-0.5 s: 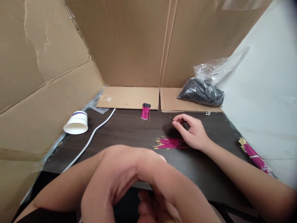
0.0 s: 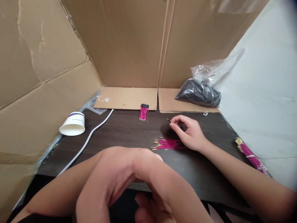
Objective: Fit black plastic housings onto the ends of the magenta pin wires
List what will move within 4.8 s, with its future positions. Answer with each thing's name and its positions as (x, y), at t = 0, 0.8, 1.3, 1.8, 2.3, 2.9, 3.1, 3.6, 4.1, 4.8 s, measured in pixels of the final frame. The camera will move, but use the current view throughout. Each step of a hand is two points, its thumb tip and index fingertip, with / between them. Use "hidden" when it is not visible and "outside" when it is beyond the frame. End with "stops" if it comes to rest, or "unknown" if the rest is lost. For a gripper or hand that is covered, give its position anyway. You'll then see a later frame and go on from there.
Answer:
magenta pin wire: (170, 121) (168, 123) (170, 124) (173, 122) (174, 129) (172, 131) (172, 130) (172, 128) (172, 126) (172, 126)
black plastic housing: hidden hidden hidden hidden hidden (166, 133) (167, 132) (166, 130) (167, 127) (169, 126)
right hand: (172, 124)/(172, 126) (171, 126)/(171, 128) (173, 125)/(172, 127) (176, 123)/(175, 125) (178, 129)/(179, 131) (177, 131)/(177, 133) (177, 131)/(177, 133) (176, 129)/(175, 130) (176, 127)/(175, 129) (174, 127)/(173, 129)

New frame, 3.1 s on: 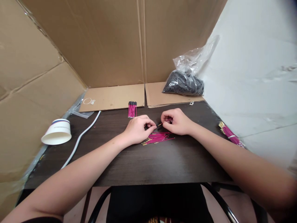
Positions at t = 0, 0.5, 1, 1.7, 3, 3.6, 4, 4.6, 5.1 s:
magenta pin wire: (161, 124) (160, 123) (160, 120) (159, 120) (159, 114) (155, 112) (129, 103) hidden hidden
black plastic housing: (156, 127) (155, 125) (155, 122) (156, 121) (159, 109) (157, 105) (128, 97) hidden hidden
left hand: (155, 127)/(155, 128) (154, 126)/(155, 126) (154, 123)/(155, 124) (154, 122)/(156, 123) (155, 125)/(154, 122) (154, 121)/(152, 124) (130, 109)/(127, 114) (133, 114)/(130, 117) (150, 121)/(151, 121)
right hand: (165, 124)/(165, 126) (164, 123)/(163, 124) (164, 121)/(162, 123) (161, 121)/(161, 123) (157, 116)/(159, 118) (158, 116)/(158, 117) (160, 121)/(159, 124) (156, 136)/(157, 135) (157, 132)/(158, 134)

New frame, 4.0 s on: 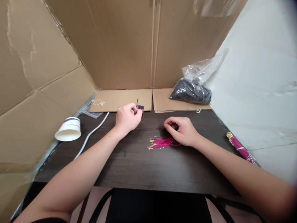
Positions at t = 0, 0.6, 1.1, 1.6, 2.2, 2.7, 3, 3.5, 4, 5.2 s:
magenta pin wire: hidden hidden hidden (162, 131) (166, 122) (165, 123) stops
black plastic housing: hidden hidden hidden (156, 130) hidden hidden hidden hidden (159, 125) (160, 124)
left hand: (138, 112)/(135, 117) (140, 117)/(137, 120) (157, 125)/(157, 125) (157, 128)/(158, 130) (154, 120)/(154, 123) (156, 122)/(156, 124) (156, 122)/(156, 125) (156, 122)/(156, 125) (157, 123)/(157, 126) (159, 125)/(158, 126)
right hand: (166, 126)/(166, 129) (162, 141)/(163, 140) (163, 137)/(164, 139) (167, 131)/(167, 133) (170, 122)/(172, 124) (169, 123)/(171, 126) (168, 123)/(169, 126) stops

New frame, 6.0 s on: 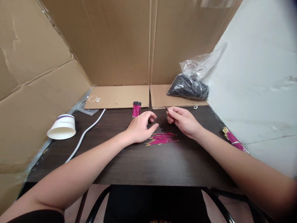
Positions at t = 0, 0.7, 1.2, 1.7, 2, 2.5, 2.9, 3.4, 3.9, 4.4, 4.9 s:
magenta pin wire: (167, 110) (162, 124) (162, 123) (162, 122) (162, 122) (162, 120) (163, 119) (161, 123) stops
left hand: (157, 125)/(155, 120) (159, 124)/(159, 127) (158, 124)/(158, 125) (157, 123)/(157, 124) (157, 122)/(157, 124) (155, 120)/(155, 123) (154, 121)/(154, 123) (155, 124)/(156, 126) (155, 125)/(156, 126) (156, 125)/(156, 126) (155, 118)/(155, 120)
right hand: (167, 109)/(169, 115) (163, 123)/(164, 126) (164, 122)/(165, 125) (164, 122)/(165, 124) (165, 122)/(167, 124) (166, 119)/(167, 121) (168, 118)/(168, 120) (165, 133)/(165, 133) (162, 136)/(160, 138) (161, 136)/(162, 139) (172, 123)/(173, 124)

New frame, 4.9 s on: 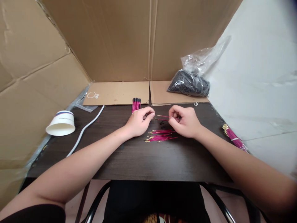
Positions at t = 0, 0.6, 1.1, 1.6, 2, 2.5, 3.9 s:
right hand: (171, 120)/(173, 121) (172, 118)/(174, 119) (173, 118)/(174, 118) (170, 118)/(172, 119) (169, 118)/(170, 119) (169, 118)/(170, 119) (159, 137)/(160, 140)

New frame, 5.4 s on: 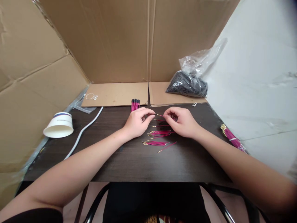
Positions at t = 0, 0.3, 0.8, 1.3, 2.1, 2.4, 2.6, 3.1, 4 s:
magenta pin wire: (161, 115) (162, 118) (162, 118) (161, 119) (161, 119) (161, 119) (160, 119) (160, 122) (162, 121)
right hand: (166, 117)/(166, 120) (165, 118)/(165, 122) (165, 119)/(165, 122) (165, 119)/(165, 123) (164, 117)/(165, 122) (164, 117)/(165, 122) (163, 119)/(165, 122) (163, 123)/(163, 125) (166, 148)/(168, 153)

